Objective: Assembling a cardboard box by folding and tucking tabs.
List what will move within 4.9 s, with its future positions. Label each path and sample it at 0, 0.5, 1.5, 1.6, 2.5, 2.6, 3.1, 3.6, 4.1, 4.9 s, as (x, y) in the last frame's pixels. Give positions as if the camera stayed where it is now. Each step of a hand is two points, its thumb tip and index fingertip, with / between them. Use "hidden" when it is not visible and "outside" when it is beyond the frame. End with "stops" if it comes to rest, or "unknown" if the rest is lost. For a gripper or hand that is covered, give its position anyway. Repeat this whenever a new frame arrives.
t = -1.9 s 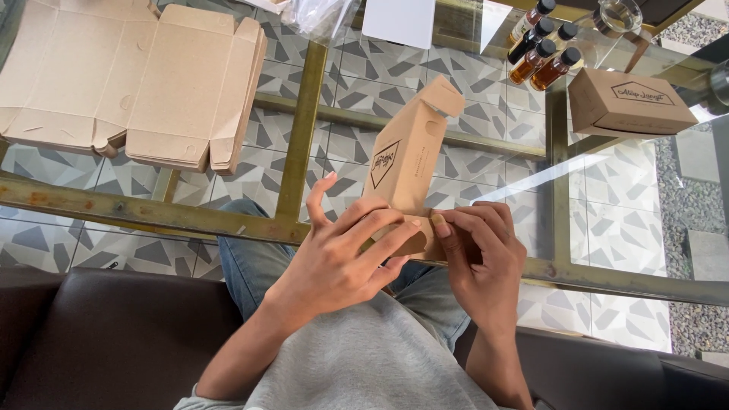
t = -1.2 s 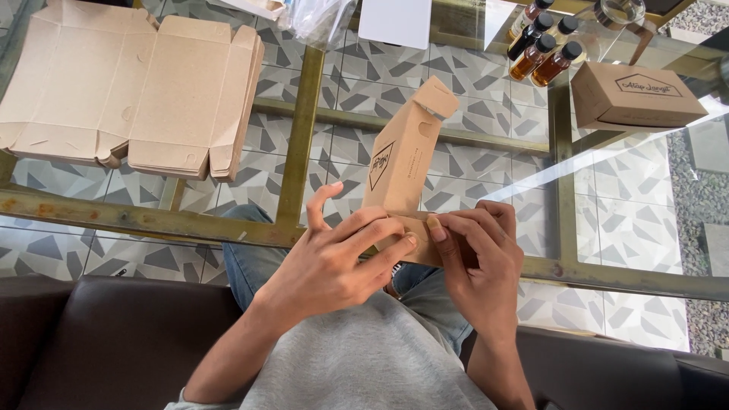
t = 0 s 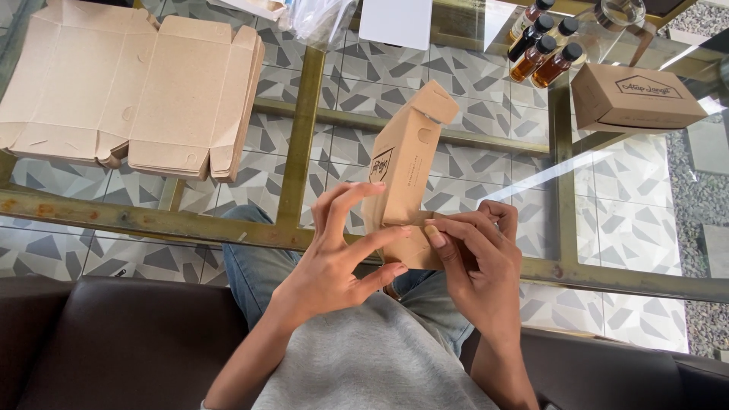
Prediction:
brown cardboard box with logo: (416, 188) (411, 191) (391, 193) (389, 191) (388, 205) (382, 197) (389, 188) (383, 184) (425, 168) (424, 161)
left hand: (407, 265)/(408, 233) (400, 263)/(385, 191) (372, 253)/(355, 205) (354, 240)/(341, 206) (317, 224)/(376, 201) (322, 203)/(372, 189) (321, 214)/(382, 171) (416, 258)/(417, 211) (402, 225)/(389, 204) (381, 227)/(368, 204)
right hand: (435, 230)/(428, 227) (429, 240)/(423, 235) (462, 255)/(487, 200) (453, 254)/(471, 210) (391, 275)/(429, 208) (427, 229)/(439, 198) (462, 237)/(470, 204) (427, 248)/(442, 226) (412, 248)/(406, 228) (389, 259)/(401, 224)

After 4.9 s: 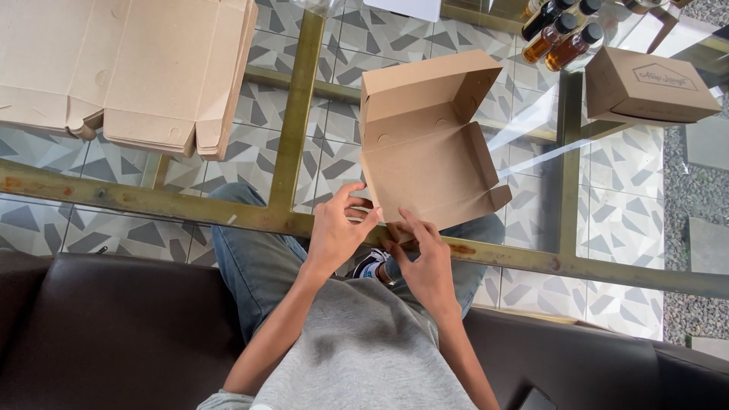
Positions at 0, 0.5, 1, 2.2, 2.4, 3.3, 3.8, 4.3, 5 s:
brown cardboard box with logo: (428, 142) (428, 131) (425, 131) (423, 130) (422, 130) (417, 129) stops
left hand: (380, 212)/(366, 186) (377, 210)/(367, 191) (373, 216)/(361, 191) (372, 210)/(358, 181) (372, 208)/(358, 182) (381, 206)/(366, 188) (371, 208)/(356, 187) (359, 210)/(358, 188) (352, 203)/(357, 196)
right hand: (386, 245)/(400, 209) (393, 212)/(391, 209) (396, 201)/(394, 210) (398, 203)/(397, 206) (396, 202)/(392, 202) (391, 204)/(386, 200) (389, 206)/(382, 202) (379, 216)/(379, 205) (371, 213)/(375, 206)

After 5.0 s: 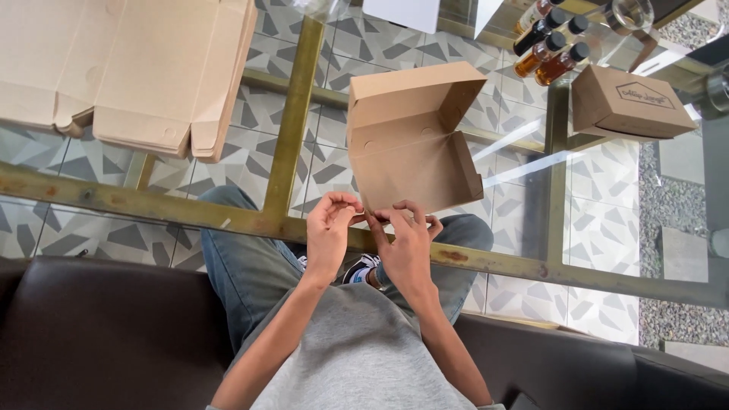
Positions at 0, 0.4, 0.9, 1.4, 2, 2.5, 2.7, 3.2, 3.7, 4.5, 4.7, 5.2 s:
brown cardboard box with logo: (413, 142) (413, 138) (405, 144) (401, 150) (394, 145) (394, 147) (381, 143) (361, 135) (358, 131) (361, 134) stops
left hand: (351, 210)/(357, 203) (364, 215)/(374, 205) (383, 235)/(374, 207) (325, 212)/(335, 200) (402, 236)/(402, 225) (413, 238)/(405, 231) (395, 234)/(395, 228) (385, 208)/(386, 218) (387, 208)/(393, 193) (403, 209)/(406, 167) (407, 207)/(409, 170) (415, 206)/(409, 169)
right hand: (369, 220)/(374, 213) (374, 222)/(376, 219) (372, 244)/(369, 224) (435, 223)/(436, 215) (415, 234)/(419, 226) (418, 234)/(410, 230) (414, 229)/(405, 226) (384, 239)/(395, 206) (390, 229)/(397, 206) (407, 221)/(415, 208) stops

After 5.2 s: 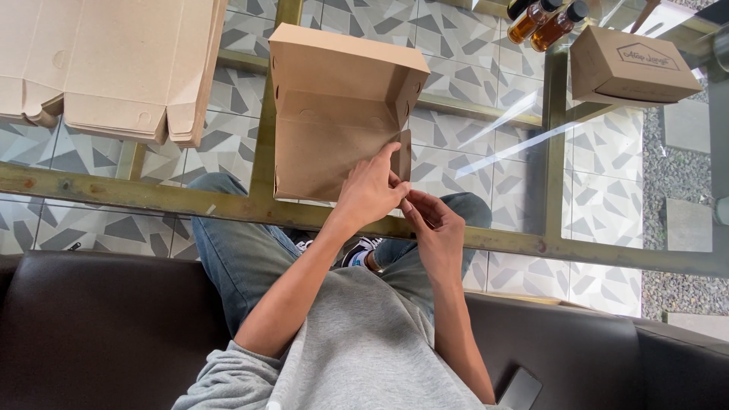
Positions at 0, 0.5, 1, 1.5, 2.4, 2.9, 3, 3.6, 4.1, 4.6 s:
left hand: (405, 184)/(397, 147) (410, 178)/(402, 162) (407, 173)/(399, 160) (408, 174)/(399, 161) (423, 174)/(396, 156) (410, 169)/(397, 160) (406, 172)/(393, 160) (381, 202)/(380, 198) (368, 226)/(376, 218) (369, 229)/(369, 222)
right hand: (400, 201)/(409, 189) (394, 206)/(409, 188) (394, 210)/(411, 190) (396, 200)/(413, 169) (402, 223)/(420, 206) (402, 212)/(405, 199) (415, 204)/(415, 193) (395, 192)/(393, 197) (386, 224)/(379, 231) (383, 223)/(378, 232)

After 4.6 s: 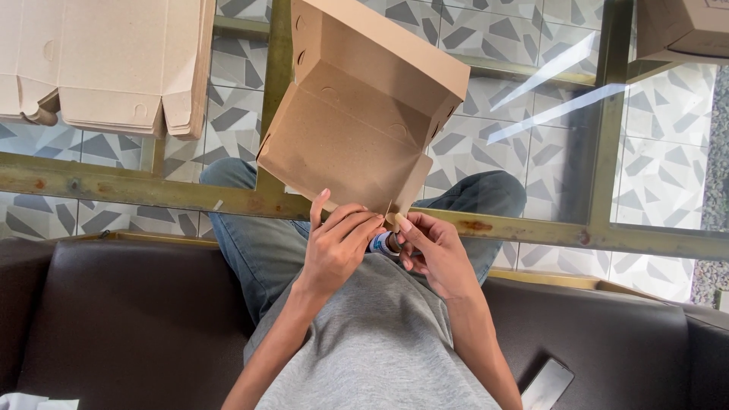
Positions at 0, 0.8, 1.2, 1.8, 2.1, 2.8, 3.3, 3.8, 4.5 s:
brown cardboard box with logo: (360, 112) (357, 110) (358, 110) (357, 109) (357, 109) (355, 102) (372, 112) (404, 110) (428, 107)
left hand: (384, 225)/(384, 219) (383, 224)/(382, 223) (382, 222)/(383, 222) (383, 220)/(381, 222) (383, 221)/(381, 223) (382, 223)/(384, 197) (367, 234)/(386, 188) (297, 182)/(328, 177) (348, 101)/(352, 83)
right hand: (400, 217)/(395, 227) (395, 218)/(393, 227) (399, 216)/(393, 228) (394, 215)/(390, 224) (388, 212)/(386, 223) (387, 211)/(389, 220) (433, 212)/(467, 181) (447, 198)/(495, 149) (374, 232)/(377, 205)

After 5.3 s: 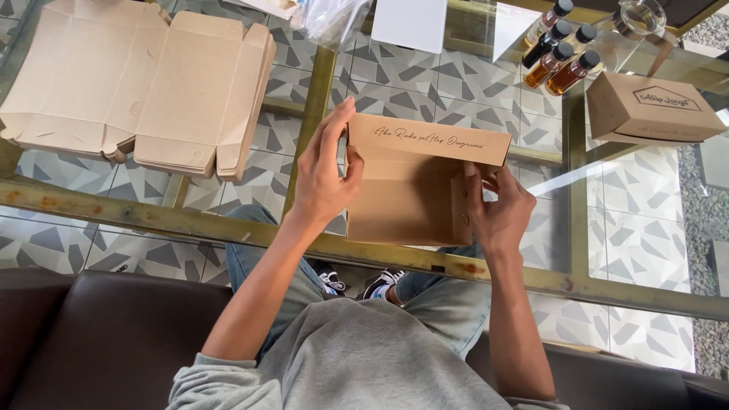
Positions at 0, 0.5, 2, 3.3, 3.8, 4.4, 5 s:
brown cardboard box with logo: (421, 179) (417, 180) (415, 176) (396, 197) (411, 190) (479, 178) (657, 197)
left hand: (345, 146)/(351, 106) (337, 138)/(347, 99) (337, 149)/(357, 101) (342, 234)/(350, 199) (364, 237)/(361, 196) (405, 246)/(395, 207) (412, 234)/(398, 205)
right hand: (471, 170)/(483, 158) (501, 176)/(505, 147) (497, 174)/(491, 161) (444, 246)/(451, 210) (451, 236)/(488, 198) (441, 224)/(460, 205) (590, 204)/(630, 199)

